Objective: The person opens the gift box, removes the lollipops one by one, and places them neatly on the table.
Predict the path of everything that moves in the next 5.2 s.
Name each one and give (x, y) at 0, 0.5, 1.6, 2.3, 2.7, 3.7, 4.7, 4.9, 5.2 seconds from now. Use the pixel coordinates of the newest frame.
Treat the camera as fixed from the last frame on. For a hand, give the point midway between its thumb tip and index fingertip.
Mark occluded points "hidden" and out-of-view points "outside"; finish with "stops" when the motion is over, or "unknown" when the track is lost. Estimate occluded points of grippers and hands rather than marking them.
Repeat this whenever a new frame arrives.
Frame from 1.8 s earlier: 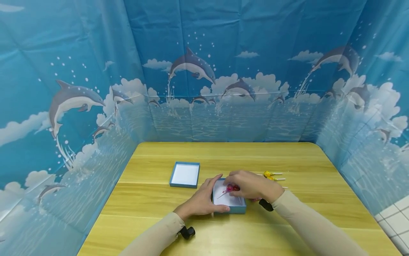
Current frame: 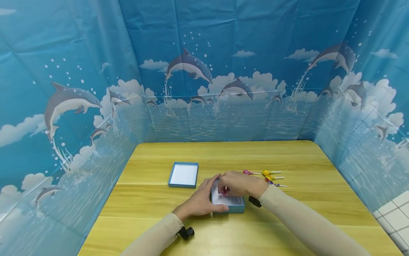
pink-wrapped lollipop: (224, 192) (226, 190) (228, 187) (234, 183) (238, 182) (263, 180) (274, 187) (274, 188) (273, 190)
right hand: (229, 194) (231, 194) (233, 189) (239, 186) (242, 183) (267, 181) (277, 188) stops

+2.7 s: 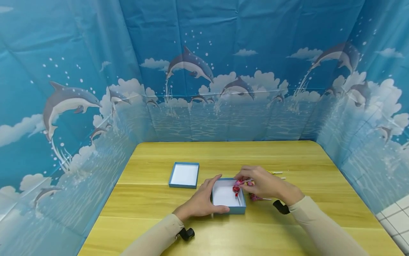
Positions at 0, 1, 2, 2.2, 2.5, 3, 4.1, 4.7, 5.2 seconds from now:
pink-wrapped lollipop: (240, 183) (265, 181) (275, 188) (275, 189) (274, 191) (274, 191) (273, 191) (272, 192) hidden
right hand: (243, 184) (268, 182) (279, 189) (278, 190) (278, 192) (278, 191) (280, 190) (275, 187) (253, 186)

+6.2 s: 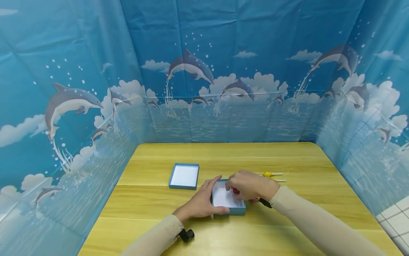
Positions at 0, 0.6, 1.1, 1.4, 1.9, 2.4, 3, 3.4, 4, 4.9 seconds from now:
red-wrapped lollipop: (236, 191) (231, 192) (226, 194) (226, 195) (227, 192) (228, 189) (234, 185) (243, 183) (258, 183) (274, 188)
right hand: (236, 194) (236, 192) (232, 196) (233, 197) (232, 195) (233, 193) (239, 187) (246, 185) (261, 184) (276, 190)

